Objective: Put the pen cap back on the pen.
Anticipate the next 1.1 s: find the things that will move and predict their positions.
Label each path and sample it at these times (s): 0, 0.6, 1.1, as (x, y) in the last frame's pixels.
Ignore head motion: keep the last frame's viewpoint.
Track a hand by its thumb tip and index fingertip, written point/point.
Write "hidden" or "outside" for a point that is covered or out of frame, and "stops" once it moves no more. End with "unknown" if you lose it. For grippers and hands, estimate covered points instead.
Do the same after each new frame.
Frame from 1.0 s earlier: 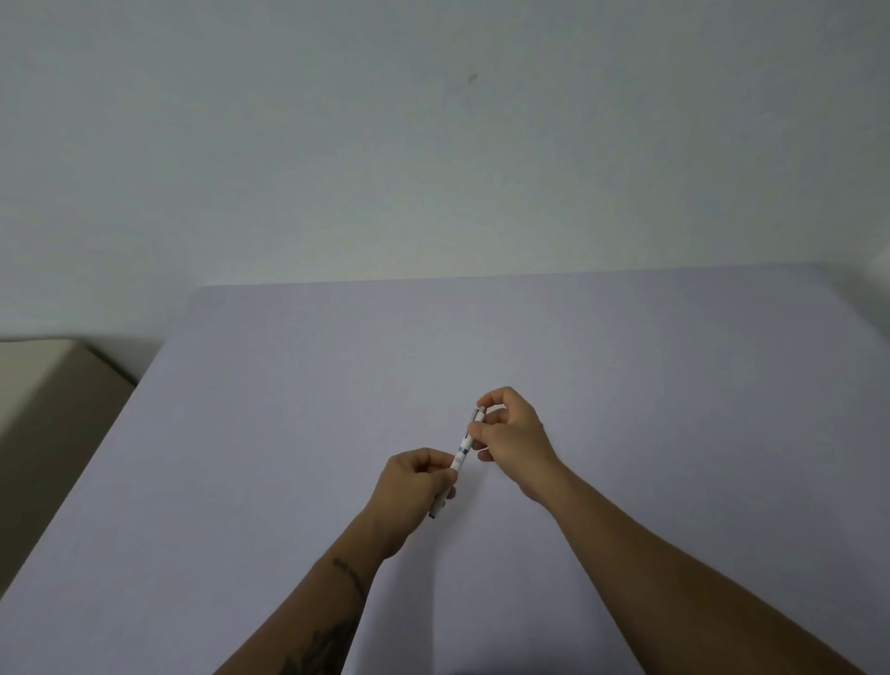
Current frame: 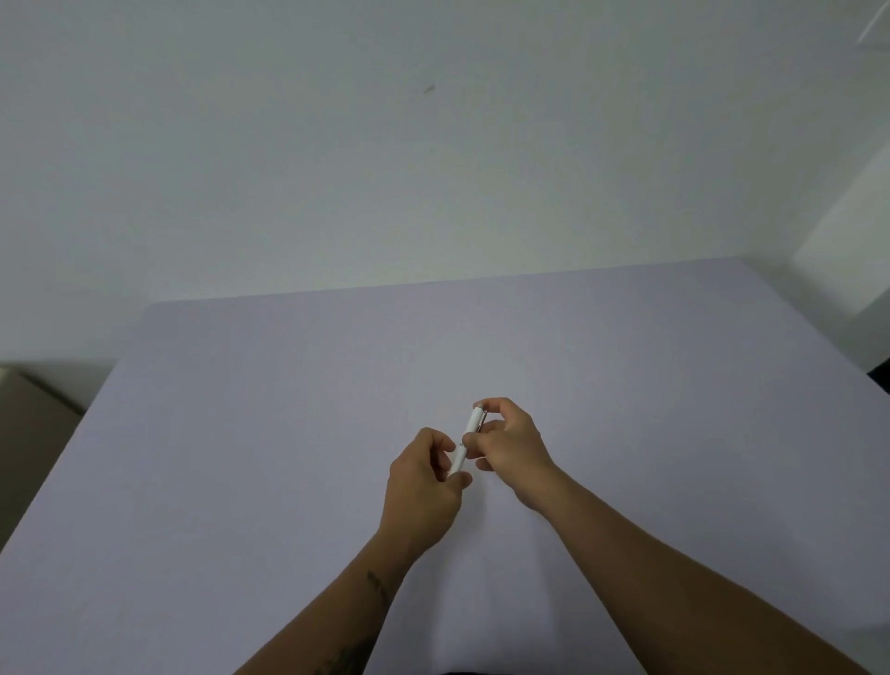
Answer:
white pen with cap: (460, 457) (518, 482) (500, 509)
left hand: (468, 475)/(456, 456) (456, 519)/(433, 464) (456, 520)/(432, 466)
right hand: (466, 436)/(474, 406) (516, 461)/(505, 431) (496, 485)/(492, 459)

